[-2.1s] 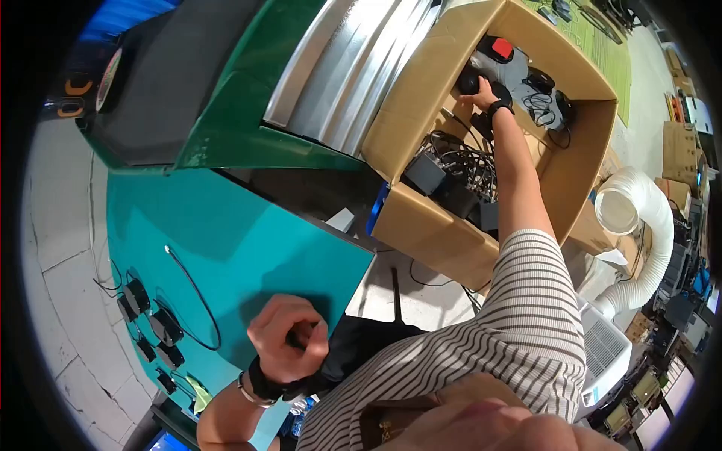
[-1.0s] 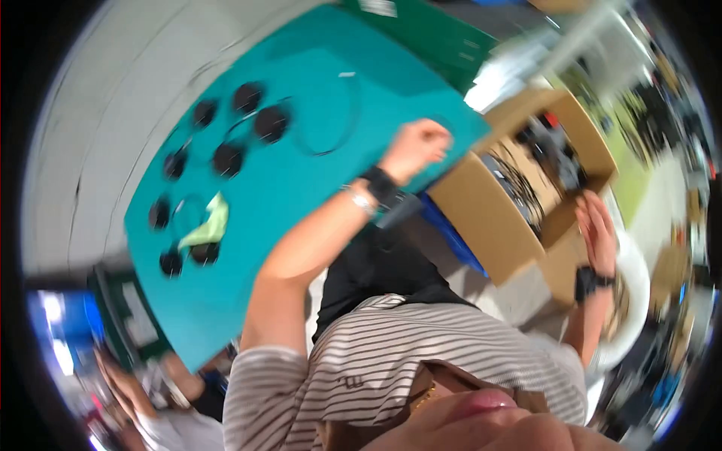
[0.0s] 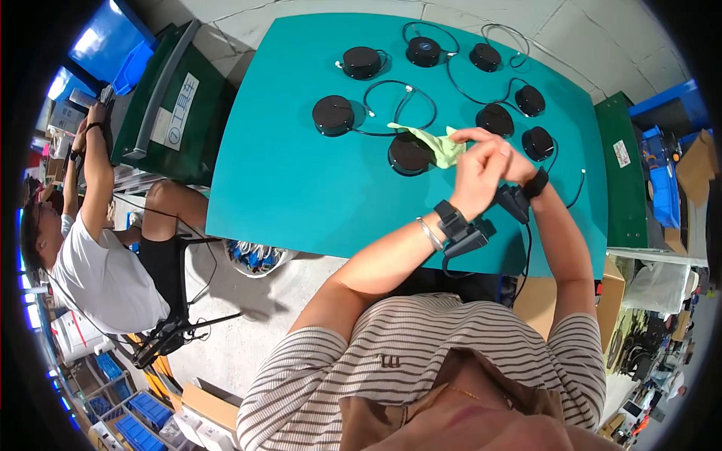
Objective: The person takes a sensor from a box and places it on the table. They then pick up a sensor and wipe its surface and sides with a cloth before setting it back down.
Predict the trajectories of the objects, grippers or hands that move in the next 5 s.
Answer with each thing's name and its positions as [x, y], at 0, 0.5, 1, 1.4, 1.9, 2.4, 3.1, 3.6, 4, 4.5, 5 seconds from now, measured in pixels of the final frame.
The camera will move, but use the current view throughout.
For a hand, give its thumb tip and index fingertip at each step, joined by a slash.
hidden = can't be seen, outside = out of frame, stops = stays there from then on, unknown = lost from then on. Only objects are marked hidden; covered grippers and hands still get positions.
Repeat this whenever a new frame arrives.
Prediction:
light green cloth: [440, 147] [487, 136] [507, 177] [504, 160] [498, 174] [509, 179] [496, 171] [482, 170] [480, 157] [492, 159] [486, 160]
round black sensor with cable: [333, 115] [333, 115] [333, 115] [332, 115] [538, 92] [534, 163] [518, 163] [521, 183] stops
left hand: [504, 148]/[501, 166] [497, 149]/[490, 140] [498, 157]/[499, 155] [499, 157]/[498, 165] [500, 157]/[496, 157] [516, 162]/[513, 157] [505, 153]/[498, 150] [495, 152]/[494, 163] [500, 159]/[495, 152] [507, 169]/[503, 160] [503, 161]/[498, 154]
right hand: [475, 161]/[460, 142] [505, 157]/[504, 153] [398, 128]/[388, 92] [335, 140]/[335, 97] [519, 120]/[544, 70] [536, 181]/[538, 142] [546, 168]/[514, 165] [544, 161]/[515, 157] stops

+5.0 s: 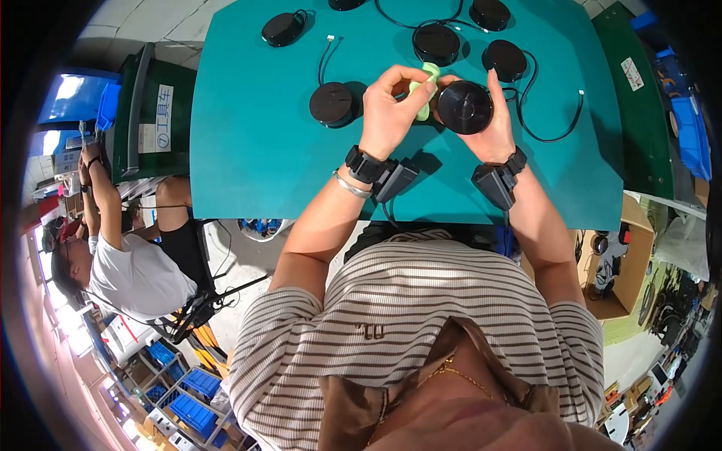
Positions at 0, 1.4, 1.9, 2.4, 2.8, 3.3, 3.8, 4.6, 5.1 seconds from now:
light green cloth: [425, 90] [432, 93] [429, 98] [434, 103] stops
left hand: [432, 87]/[426, 81] [440, 101]/[434, 87] [442, 103]/[432, 97] stops

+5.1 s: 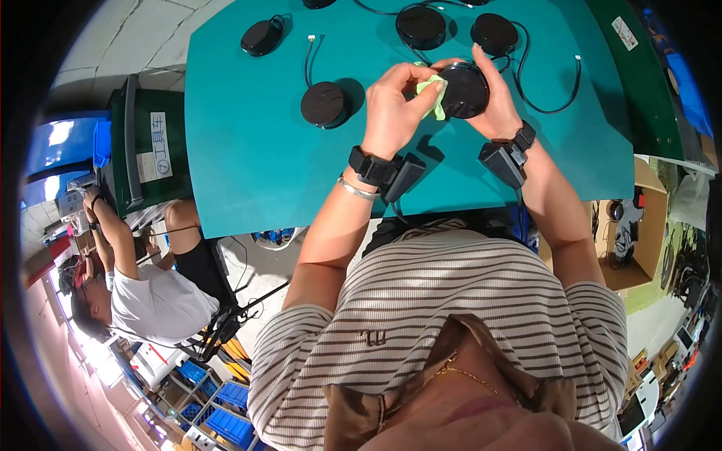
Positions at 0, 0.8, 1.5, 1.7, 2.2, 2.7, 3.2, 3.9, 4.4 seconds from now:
light green cloth: [433, 91] [430, 96] [431, 90] [434, 88] [435, 72] [434, 71] [434, 74] [424, 79] [428, 86]
round black sensor with cable: [463, 90] [463, 91] [461, 89] [458, 90] [455, 94] [453, 95] [455, 93] [450, 97] [458, 92]
left hand: [437, 85]/[430, 79] [435, 86]/[429, 77] [439, 83]/[429, 75] [449, 93]/[441, 81] [455, 88]/[449, 77] [453, 83]/[445, 75] [453, 85]/[444, 78] [434, 77]/[425, 68] [437, 86]/[429, 80]

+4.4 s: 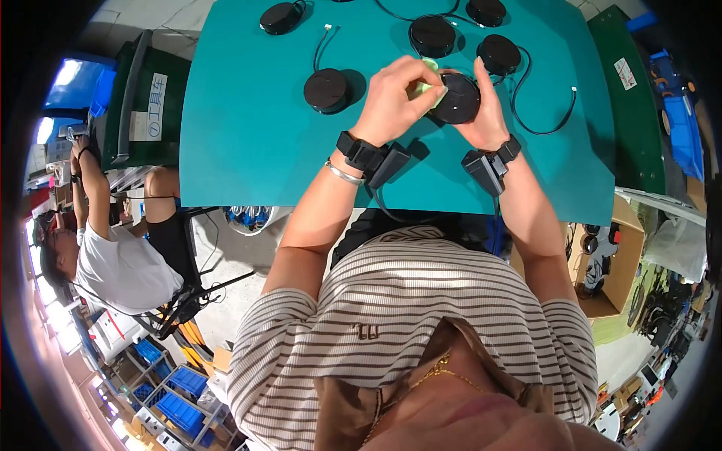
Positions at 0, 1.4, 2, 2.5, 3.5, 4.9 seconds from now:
light green cloth: [430, 87] [448, 78] [443, 101] [407, 117] [375, 63] [437, 52]
round black sensor with cable: [456, 99] [458, 96] [446, 124] [424, 133] [424, 145] [482, 72]
left hand: [438, 89]/[432, 82] [453, 85]/[450, 80] [460, 107]/[448, 92] [426, 116]/[421, 108] [376, 37]/[386, 43] [441, 46]/[436, 35]
right hand: [483, 62]/[437, 72] [477, 61]/[440, 69] [464, 67]/[420, 84] [424, 154]/[407, 95] [418, 164]/[422, 142] [504, 74]/[467, 55]

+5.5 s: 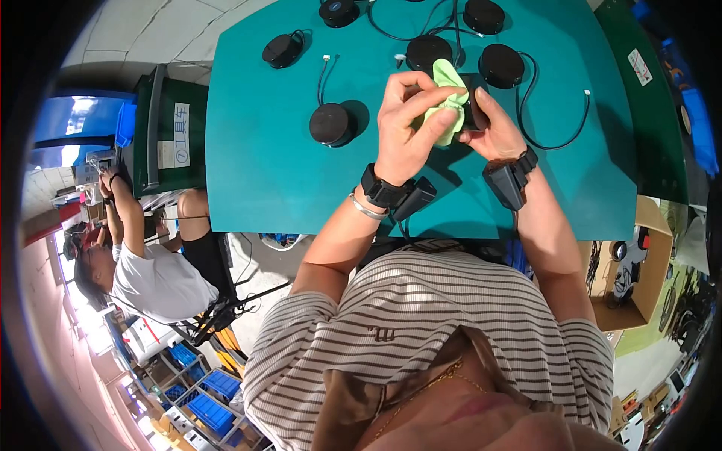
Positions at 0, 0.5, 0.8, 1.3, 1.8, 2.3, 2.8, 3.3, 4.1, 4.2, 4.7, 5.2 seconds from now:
light green cloth: [447, 101] [443, 99] [443, 86] [459, 87] [457, 94] [457, 98] [463, 108] [457, 96] [438, 75] [438, 75] [439, 88] [449, 93]
round black sensor with cable: [470, 105] [458, 111] [457, 111] [464, 117] [465, 117] [463, 121] [470, 122] [468, 115] [453, 103] [451, 104] [459, 103] [459, 108]
left hand: [449, 111]/[453, 90] [442, 94]/[448, 79] [446, 93]/[453, 78] [452, 105]/[459, 89] [459, 105]/[464, 80] [447, 101]/[456, 80] [456, 109]/[471, 89] [445, 101]/[459, 80] [420, 86]/[437, 71] [423, 85]/[432, 65] [441, 95]/[437, 72] [442, 98]/[440, 82]
right hand: [481, 88]/[451, 88] [467, 89]/[440, 94] [469, 86]/[445, 91] [472, 86]/[448, 91] [472, 88]/[450, 97] [468, 92]/[449, 104] [477, 90]/[456, 100] [475, 88]/[452, 95] [454, 98]/[452, 86] [442, 107]/[453, 85] [441, 112]/[452, 91] [433, 118]/[449, 95]

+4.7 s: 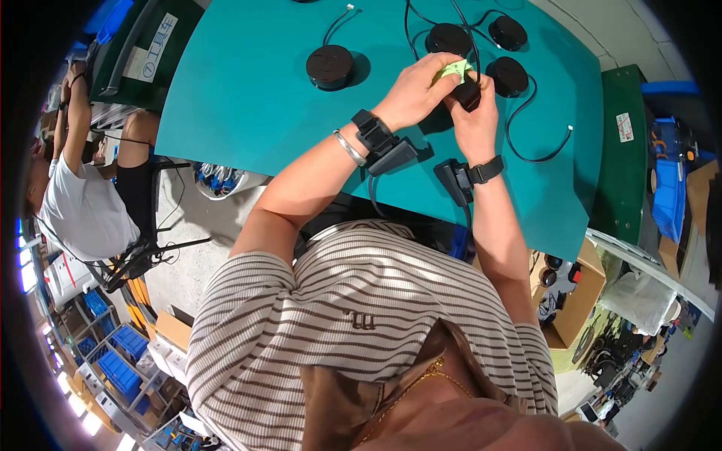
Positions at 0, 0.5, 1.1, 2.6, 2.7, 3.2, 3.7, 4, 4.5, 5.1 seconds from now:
light green cloth: [456, 70] [462, 78] [444, 66] [444, 78] [443, 76] [460, 103] [453, 66] [459, 73] [436, 116] [472, 65]
round black sensor with cable: [465, 90] [462, 95] [457, 89] [477, 96] [468, 100] [500, 88] [454, 94] [477, 90] [464, 93] [475, 94]
left hand: [457, 76]/[458, 57] [455, 79]/[457, 66] [446, 67]/[442, 63] [453, 77]/[450, 71] [450, 75]/[448, 71] [466, 104]/[462, 94] [448, 58]/[463, 54] [458, 69]/[458, 67] [452, 61]/[465, 90] [460, 69]/[467, 62]
right hand: [444, 92]/[463, 78] [434, 95]/[457, 81] [437, 92]/[460, 81] [475, 91]/[479, 79] [461, 96]/[469, 82] [526, 87]/[502, 73] [475, 81]/[451, 68] [486, 83]/[484, 76] [501, 90]/[474, 58] [514, 86]/[461, 76]

